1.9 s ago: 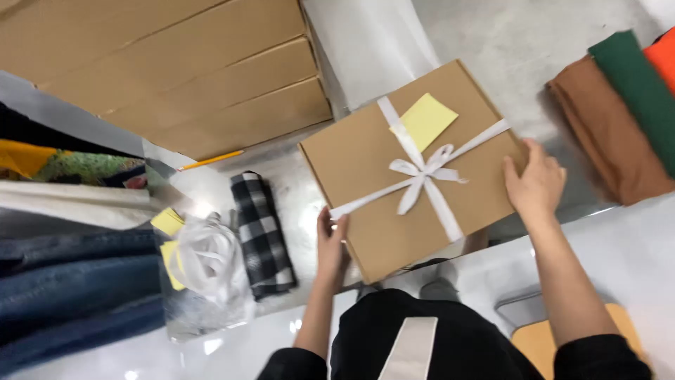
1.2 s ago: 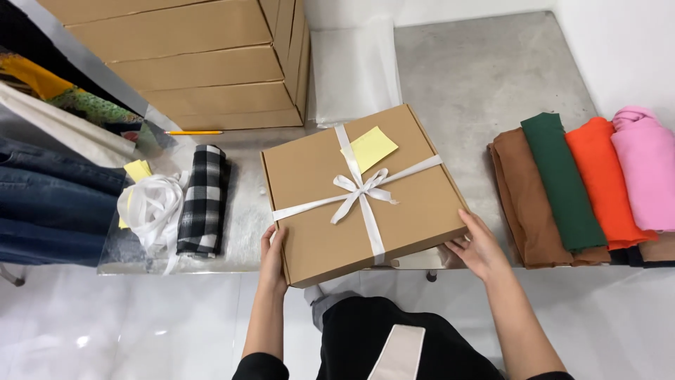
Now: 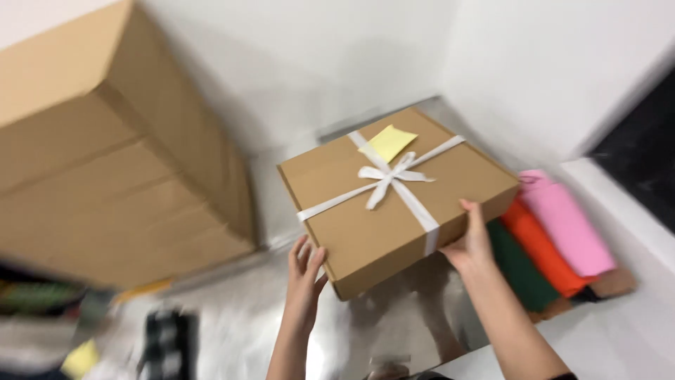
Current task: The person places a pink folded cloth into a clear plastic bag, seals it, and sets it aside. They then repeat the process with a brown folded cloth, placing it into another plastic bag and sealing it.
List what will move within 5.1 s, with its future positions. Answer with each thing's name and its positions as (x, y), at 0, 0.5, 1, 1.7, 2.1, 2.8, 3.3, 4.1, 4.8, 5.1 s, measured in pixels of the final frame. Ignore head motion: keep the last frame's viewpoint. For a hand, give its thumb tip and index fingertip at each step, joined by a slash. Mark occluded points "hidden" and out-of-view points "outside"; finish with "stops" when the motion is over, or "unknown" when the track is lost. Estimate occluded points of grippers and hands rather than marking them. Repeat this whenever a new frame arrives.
cardboard gift box with white ribbon: (394, 192) (435, 144) (425, 137) (423, 133) stops
clear plastic bag: hidden hidden hidden hidden hidden hidden hidden (301, 202) (350, 258) (339, 261)
clear plastic bag: hidden hidden hidden hidden hidden hidden hidden (306, 196) (346, 254) (339, 256)
left hand: (319, 249)/(306, 235) (382, 163)/(367, 156) (383, 158)/(367, 160) (394, 163)/(375, 169) (370, 251)/(359, 237) (338, 302)/(310, 283) (339, 304)/(311, 282) (308, 296)/(288, 289) (332, 298)/(317, 294) (333, 300)/(327, 302)
right hand: (459, 201)/(448, 198) (483, 131)/(482, 143) (463, 124)/(464, 139) (449, 147)/(462, 160) (394, 215)/(414, 199) (370, 269)/(363, 250) (328, 229)/(330, 213) (355, 220)/(361, 226) (411, 241)/(412, 252) (407, 238)/(411, 242)

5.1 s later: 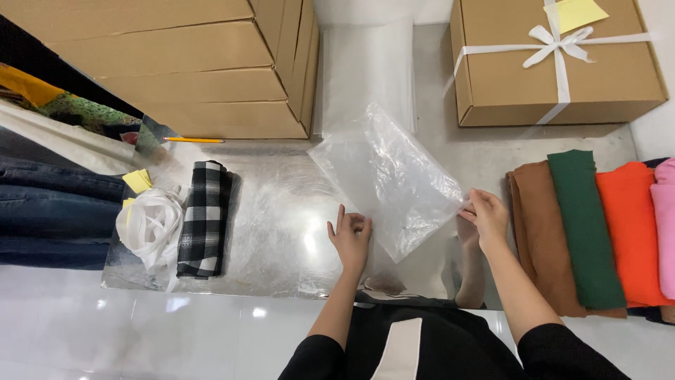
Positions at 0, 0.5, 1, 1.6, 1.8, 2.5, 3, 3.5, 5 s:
clear plastic bag: (388, 185) (393, 195) (389, 179) (391, 146) (387, 140) (375, 181) (378, 203) (375, 220) (374, 235)
clear plastic bag: (385, 177) (396, 177) (393, 118) (379, 86) (361, 86) (361, 86) (361, 86) (361, 86) hidden
left hand: (370, 221)/(364, 221) (398, 203)/(400, 203) (440, 83)/(437, 89) (414, 91)/(406, 77) (387, 134)/(384, 114) (348, 201)/(339, 184) (355, 245)/(347, 225) (357, 272)/(347, 248) (436, 331)/(429, 351)
right hand: (473, 189)/(474, 193) (472, 204)/(474, 182) (449, 184)/(446, 177) (450, 156)/(455, 142) (452, 157)/(457, 143) (436, 214)/(437, 204) (429, 213)/(441, 194) (441, 306)/(449, 303) (438, 337)/(435, 343)

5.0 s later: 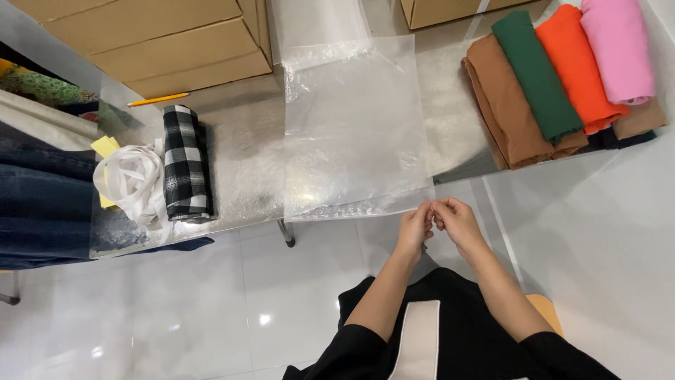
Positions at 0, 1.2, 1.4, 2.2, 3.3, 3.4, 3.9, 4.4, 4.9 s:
clear plastic bag: (355, 129) (368, 125) (369, 125) (369, 129) (373, 123) (374, 124) (384, 130) (380, 52) (384, 34)
left hand: (431, 202)/(429, 220) (309, 204)/(301, 211) (347, 205)/(337, 199) (378, 206)/(360, 189) (354, 192)/(351, 173) (355, 192)/(353, 171) (358, 187)/(360, 156) (370, 144)/(375, 106) (371, 116)/(379, 83)
right hand: (434, 204)/(432, 211) (458, 178)/(458, 188) (459, 177)/(459, 187) (462, 173)/(460, 183) (442, 175)/(437, 180) (408, 189)/(402, 187) (374, 167)/(365, 135) (339, 68)/(343, 1) (331, 35)/outside

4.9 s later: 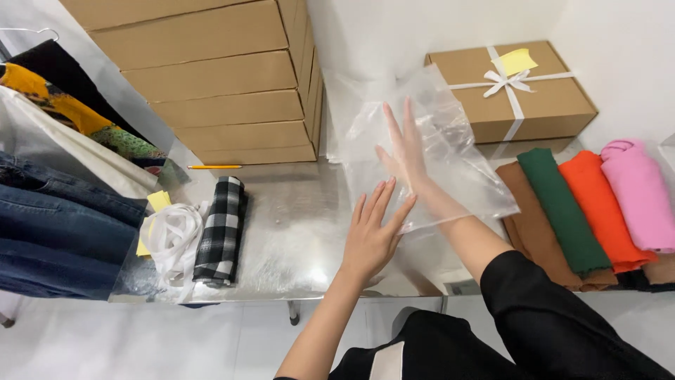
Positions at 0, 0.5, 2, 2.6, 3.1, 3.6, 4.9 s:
clear plastic bag: (422, 153) (413, 178) (403, 166) stops
pink rolled cloth: (639, 195) (639, 195) (639, 195) (639, 195) (637, 182) (540, 199) (453, 238)
left hand: (403, 224)/(415, 198) (388, 257)/(386, 217) (392, 238)/(370, 220) (389, 240)/(385, 222) (389, 237)/(388, 221) (389, 241)/(384, 224) (430, 198)/(441, 220)
right hand: (376, 146)/(384, 102) (414, 255)/(410, 230) (501, 247)/(491, 243) (539, 217)/(539, 202) (610, 190)/(670, 170) (541, 196)/(563, 179) (461, 229)/(458, 213)

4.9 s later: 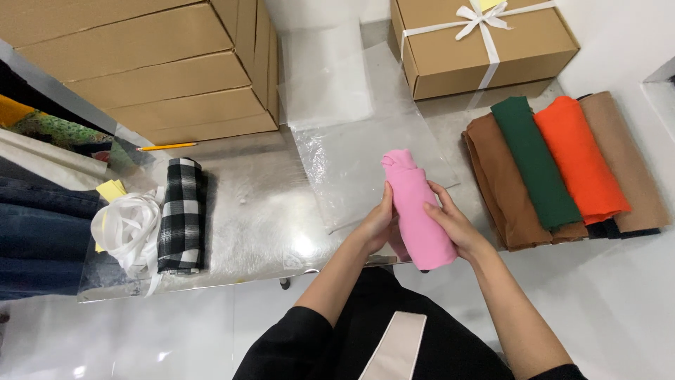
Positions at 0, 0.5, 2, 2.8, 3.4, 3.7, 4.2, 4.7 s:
clear plastic bag: (367, 139) (357, 134) (368, 150) (382, 165) (392, 178) (388, 178) (360, 190) (366, 192)
pink rolled cloth: (418, 211) (456, 187) (393, 163) (386, 172) (393, 190) (380, 181) (348, 162) (344, 155)
left hand: (390, 173)/(406, 192) (370, 220)/(364, 199) (355, 225)/(380, 202) (355, 219)/(351, 219) (355, 239)/(350, 242) (354, 244)/(348, 251) (320, 252)/(319, 260) (348, 234)/(326, 229)
right hand: (424, 203)/(423, 183) (444, 187)/(470, 164) (396, 160)/(413, 142) (421, 203)/(439, 171) (387, 228)/(384, 197) (373, 211)/(369, 193) (341, 191)/(340, 171) (344, 191)/(335, 171)

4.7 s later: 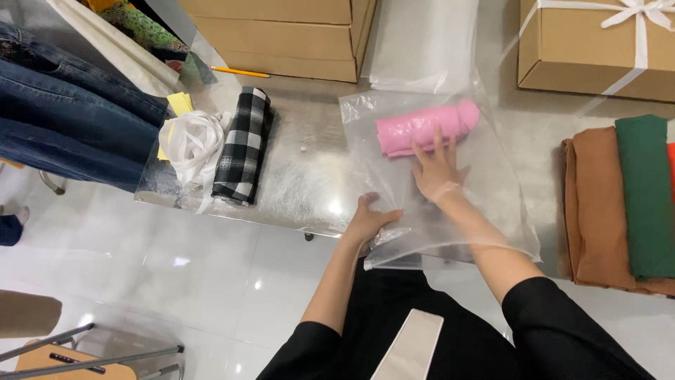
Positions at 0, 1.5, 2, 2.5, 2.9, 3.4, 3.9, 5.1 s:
clear plastic bag: (435, 174) (431, 195) (425, 197) (425, 175) (422, 168) stops
pink rolled cloth: (426, 128) (426, 115) (428, 115) (435, 104) stops
left hand: (407, 212)/(381, 199) (379, 194)/(373, 184) (362, 191)/(360, 196) (366, 182)/(351, 161) (351, 183)/(337, 145) (410, 153)/(405, 130) (380, 150)/(369, 131) (333, 229)/(325, 219)
right hand: (415, 167)/(411, 142) (510, 290)/(489, 288) (447, 143)/(448, 118) (422, 144)/(426, 123) (439, 147)/(444, 128) (424, 157)/(426, 135) (413, 166)/(424, 146) (461, 225)/(469, 204)

